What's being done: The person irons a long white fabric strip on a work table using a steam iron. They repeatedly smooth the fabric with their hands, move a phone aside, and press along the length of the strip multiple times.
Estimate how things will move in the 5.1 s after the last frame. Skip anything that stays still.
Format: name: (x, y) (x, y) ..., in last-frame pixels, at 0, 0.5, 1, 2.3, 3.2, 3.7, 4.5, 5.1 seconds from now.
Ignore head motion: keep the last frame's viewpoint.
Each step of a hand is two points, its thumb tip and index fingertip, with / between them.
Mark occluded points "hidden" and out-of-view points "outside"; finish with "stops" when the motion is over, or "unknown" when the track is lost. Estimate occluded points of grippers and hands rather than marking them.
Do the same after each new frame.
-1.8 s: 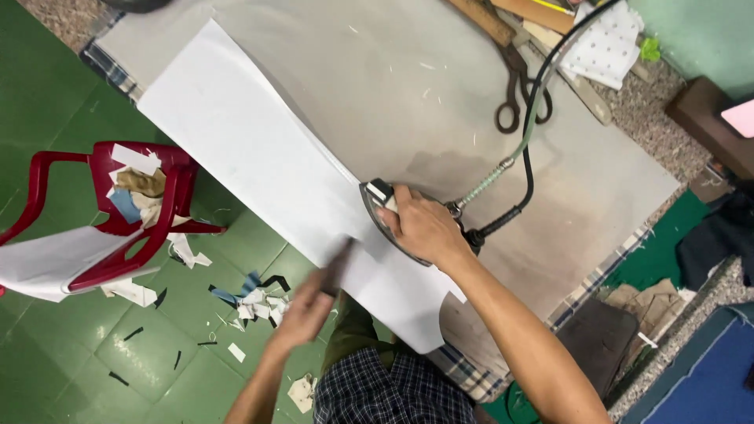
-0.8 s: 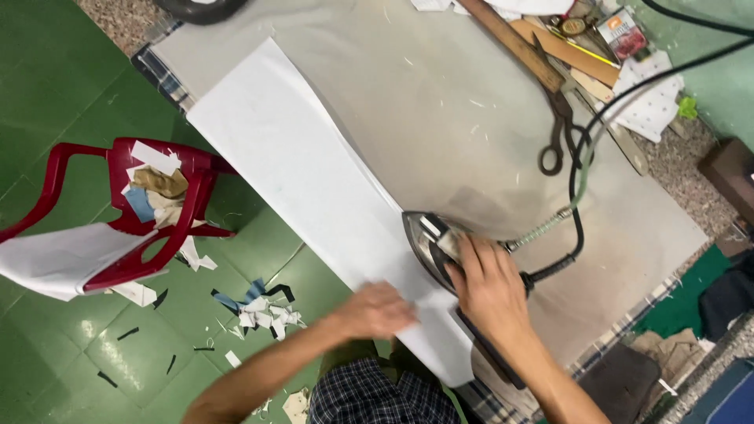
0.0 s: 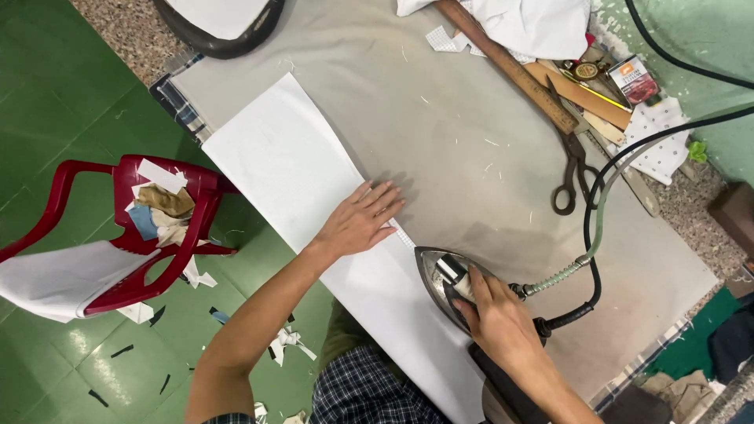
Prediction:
steam iron: (459, 291) (458, 285) (457, 284) (417, 239) (418, 241) (391, 213) (377, 197) (377, 196)
left hand: (396, 228)/(403, 200) (364, 214)/(373, 186) (365, 211)/(372, 185) (328, 170)/(336, 145) (330, 167)/(339, 142) (329, 168)/(339, 144) (310, 148)/(318, 124) (306, 143)/(314, 116)
right hand: (457, 304)/(472, 266) (450, 295)/(468, 265) (447, 291)/(469, 273) (413, 242)/(426, 215) (410, 245)/(434, 220) (383, 208)/(411, 204) (367, 189)/(396, 189) (370, 192)/(396, 182)

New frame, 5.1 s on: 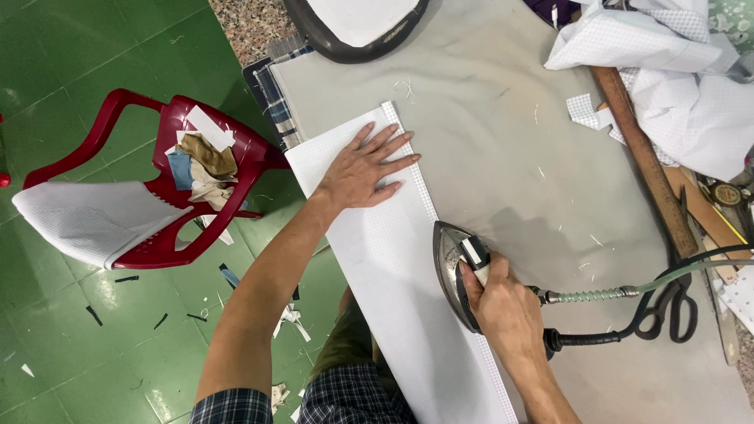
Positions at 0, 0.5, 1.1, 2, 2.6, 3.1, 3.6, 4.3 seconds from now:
steam iron: (468, 274) (454, 245) (451, 231) (446, 222) (438, 203) stops
left hand: (401, 184)/(420, 156) (401, 184)/(418, 159) (391, 165)/(406, 137) (395, 165)/(407, 136) (395, 163)/(405, 131) (394, 162)/(404, 129) (392, 157)/(401, 125) (391, 160)/(399, 116)
right hand: (463, 270)/(492, 264) (450, 232)/(477, 236) (446, 218)/(472, 221) (440, 208)/(468, 208) (435, 184)/(462, 189) (430, 185)/(459, 187) (426, 179)/(455, 181) (442, 212)/(468, 175)

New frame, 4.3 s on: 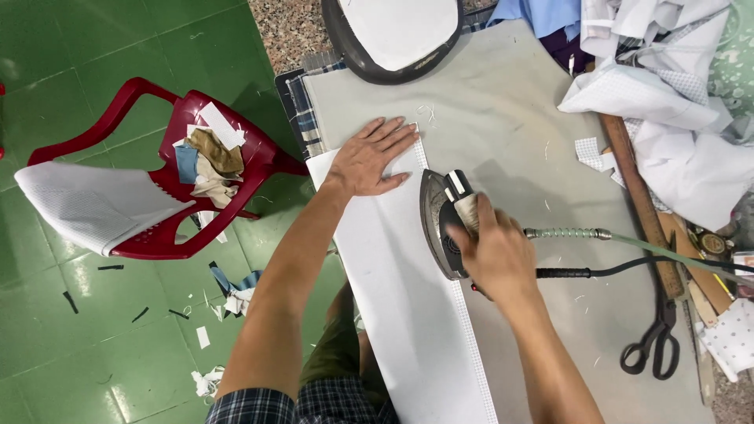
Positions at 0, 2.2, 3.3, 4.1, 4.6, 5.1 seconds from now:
steam iron: (450, 224) (437, 170) (423, 131) (420, 130) (422, 132) (523, 216)
dark phone-shaped pressing block: hidden (478, 324) (455, 247) (455, 248) (455, 249) (424, 157)
left hand: (407, 176)/(419, 136) (489, 324)/(504, 324) (447, 260)/(479, 263) (449, 260)/(481, 263) (442, 275)/(482, 263) (421, 178)/(455, 175)
right hand: (455, 232)/(482, 199) (428, 140)/(459, 148) (416, 99)/(448, 103) (413, 98)/(448, 100) (412, 105)/(445, 102) (526, 192)/(551, 201)

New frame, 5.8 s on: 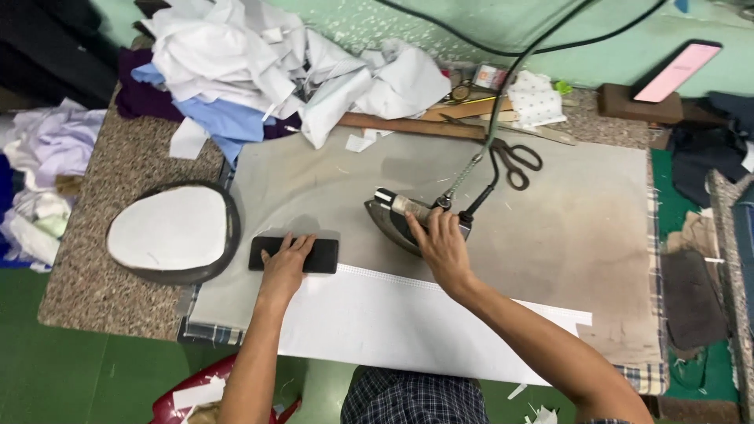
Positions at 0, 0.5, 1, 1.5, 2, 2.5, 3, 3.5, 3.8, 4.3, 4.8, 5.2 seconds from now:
steam iron: (406, 223) (408, 225) (416, 298) (527, 346) (633, 375) (554, 311) (507, 302) (600, 326) (659, 341) (692, 303) stops
long white fabric strip: (424, 324) (424, 324) (424, 324) (424, 324) (424, 324) (424, 324) (424, 324) (424, 324) (424, 324) (424, 324) (431, 326) (442, 325)
dark phone-shaped pressing block: (293, 254) (294, 255) (293, 249) (414, 283) (560, 317) (389, 278) (392, 275) (493, 292) (553, 300) (595, 255) (590, 247) (590, 247)
left hand: (300, 277)/(314, 239) (301, 277)/(314, 239) (303, 270)/(312, 234) (423, 308)/(438, 270) (549, 336)/(585, 307) (398, 301)/(408, 262) (400, 288)/(412, 261) (504, 315)/(514, 276) (565, 326)/(577, 286) (604, 291)/(607, 263) (391, 301)/(365, 277) (351, 319)/(324, 293)
right hand: (430, 236)/(411, 213) (390, 216)/(397, 196) (403, 308)/(404, 281) (527, 358)/(536, 347) (650, 380)/(660, 368) (563, 321)/(563, 302) (510, 311)/(520, 299) (614, 329)/(623, 320) (692, 334)/(700, 331) (719, 293)/(742, 292) (534, 345)/(562, 320) (541, 344)/(569, 327)

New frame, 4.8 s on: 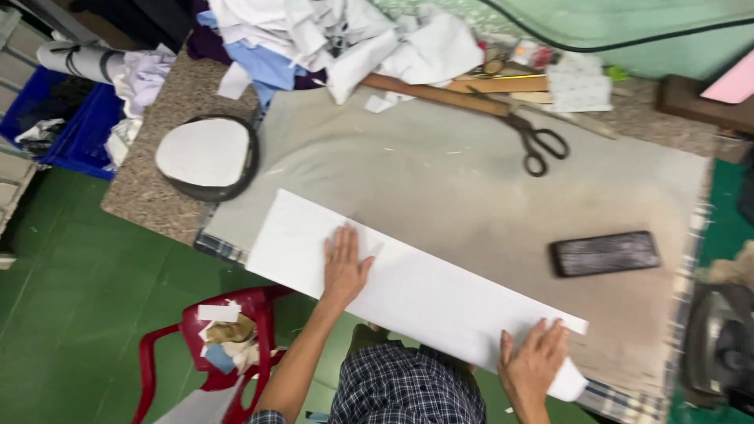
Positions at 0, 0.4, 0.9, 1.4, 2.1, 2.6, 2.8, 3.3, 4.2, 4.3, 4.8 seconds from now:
steam iron: (719, 342) (719, 342) (719, 342) (719, 342) (719, 342) (719, 342) (719, 342) (719, 342) (699, 328) (658, 310) (616, 275)
dark phone-shaped pressing block: (604, 253) (604, 253) (604, 253) (604, 253) (604, 253) (604, 253) (604, 253) (604, 253) (542, 231) (523, 227) (457, 181)
left hand: (374, 257)/(355, 230) (333, 265)/(315, 235) (320, 181)/(317, 163) (324, 226)/(320, 223) (300, 238)/(307, 224) (324, 270)/(304, 238) (322, 256)/(298, 224) (352, 262)/(337, 229) (526, 255)/(529, 230) (507, 251)/(508, 227) (445, 212)/(445, 187)
right hand: (507, 335)/(547, 320) (517, 338)/(557, 331) (506, 364)/(538, 355) (479, 291)/(483, 277) (549, 369)/(566, 357) (491, 355)/(525, 339) (488, 341)/(521, 325) (609, 368)/(638, 357) (691, 320)/(706, 303) (653, 302)/(663, 287) (616, 266)/(631, 259)

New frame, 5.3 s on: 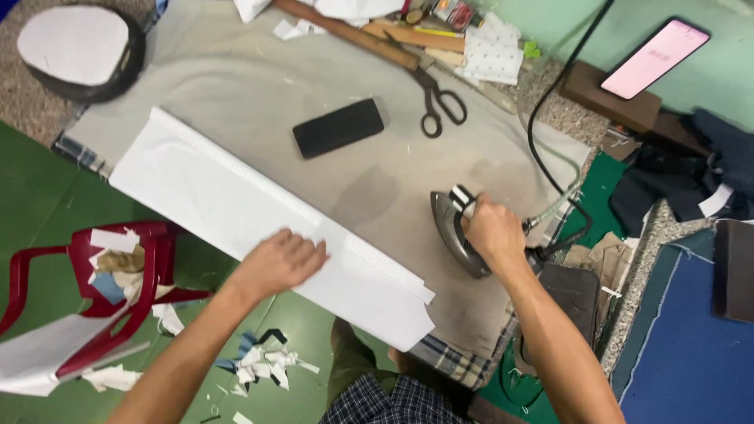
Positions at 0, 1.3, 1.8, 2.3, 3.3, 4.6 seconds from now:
steam iron: (464, 231) (467, 248) (469, 232) (470, 230) (469, 254) (463, 313)
left hand: (319, 257)/(323, 250) (424, 316)/(418, 276) (423, 312)/(419, 275) (395, 296)/(397, 260) (420, 313)/(416, 273) (419, 310)/(415, 269)
right hand: (465, 220)/(481, 212) (472, 240)/(485, 236) (470, 220)/(486, 215) (468, 213)/(481, 198) (463, 240)/(485, 246) (453, 326)/(471, 304)

